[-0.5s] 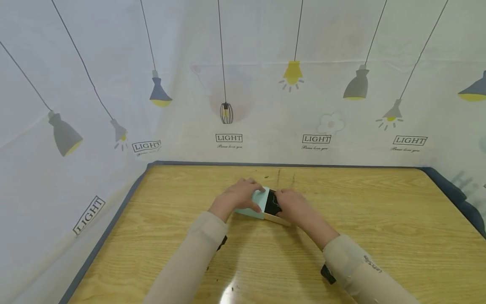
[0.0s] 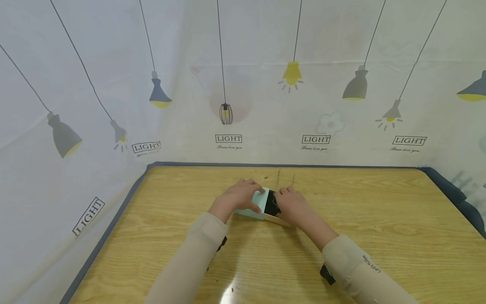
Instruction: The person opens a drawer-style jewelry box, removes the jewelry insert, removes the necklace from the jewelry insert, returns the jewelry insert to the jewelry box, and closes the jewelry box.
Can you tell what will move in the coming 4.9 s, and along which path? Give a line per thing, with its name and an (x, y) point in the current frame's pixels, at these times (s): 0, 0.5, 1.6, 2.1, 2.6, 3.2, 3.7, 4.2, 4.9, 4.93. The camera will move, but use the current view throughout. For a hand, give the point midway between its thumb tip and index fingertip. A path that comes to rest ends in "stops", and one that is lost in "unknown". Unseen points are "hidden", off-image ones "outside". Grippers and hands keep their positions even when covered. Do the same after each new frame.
black foam jewelry insert: (273, 203) (273, 204) (278, 205) (279, 204) (279, 203) (280, 197) (280, 187) (279, 177) (280, 168) (280, 168)
silver necklace: (275, 203) (275, 203) (277, 208) (274, 204) (273, 202) (273, 198) (275, 190) (274, 181) (276, 174) (276, 174)
left hand: (263, 199) (263, 199) (263, 199) (263, 199) (263, 199) (263, 199) (262, 190) (263, 165) (267, 152) (267, 151)
right hand: (275, 204) (274, 202) (279, 190) (281, 190) (282, 191) (288, 184) (290, 175) (291, 167) (293, 158) (293, 158)

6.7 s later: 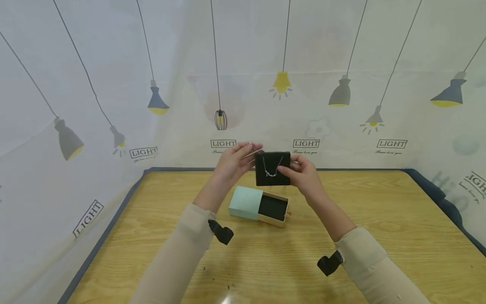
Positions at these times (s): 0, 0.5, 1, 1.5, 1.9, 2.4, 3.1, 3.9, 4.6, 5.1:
black foam jewelry insert: (273, 169) (273, 170) (274, 172) (273, 173) (274, 174) (273, 175) (272, 177) (271, 178) (271, 181) (272, 184)
silver necklace: (269, 172) (268, 170) (265, 170) (264, 173) (264, 177) (262, 178) (260, 180) (259, 183) (257, 186) (258, 191)
left hand: (254, 146) (249, 145) (250, 145) (258, 149) (263, 156) (264, 162) (264, 164) (264, 170) (263, 173) (262, 178)
right hand: (280, 164) (279, 166) (280, 167) (279, 168) (278, 168) (276, 169) (274, 171) (268, 175) (266, 177) (269, 179)

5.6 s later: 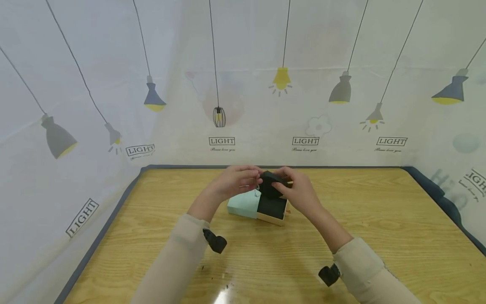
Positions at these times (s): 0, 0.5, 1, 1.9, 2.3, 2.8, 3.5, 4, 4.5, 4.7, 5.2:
black foam jewelry insert: (271, 184) (270, 185) (273, 187) (273, 189) (274, 189) (276, 190) (277, 194) (277, 196) (276, 197) stops
silver necklace: (256, 189) (246, 179) (232, 173) (198, 188) (198, 201) stops
left hand: (260, 172) (251, 160) (239, 155) (208, 170) (204, 185) (200, 193) (197, 195) (218, 189) (240, 191) (247, 197) (247, 201)
right hand: (270, 178) (274, 179) (277, 180) (279, 181) (280, 181) (282, 182) (282, 185) (282, 186) (283, 186) (283, 186) (281, 192)

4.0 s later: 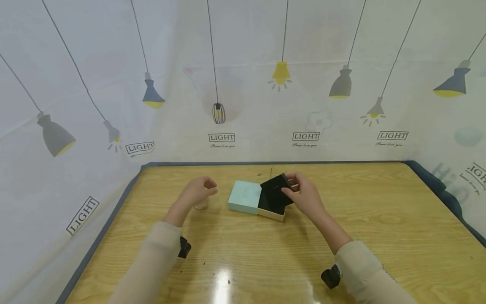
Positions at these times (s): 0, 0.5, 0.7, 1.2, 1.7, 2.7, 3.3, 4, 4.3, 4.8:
black foam jewelry insert: (277, 192) (277, 193) (276, 194) (275, 196) (273, 196) (272, 198) (272, 198) stops
left hand: (218, 186) (241, 188) (248, 193) (248, 197) stops
right hand: (283, 182) (283, 182) (283, 182) (282, 188) (279, 189) (280, 195) (280, 196) (279, 201) (280, 203) (275, 200)

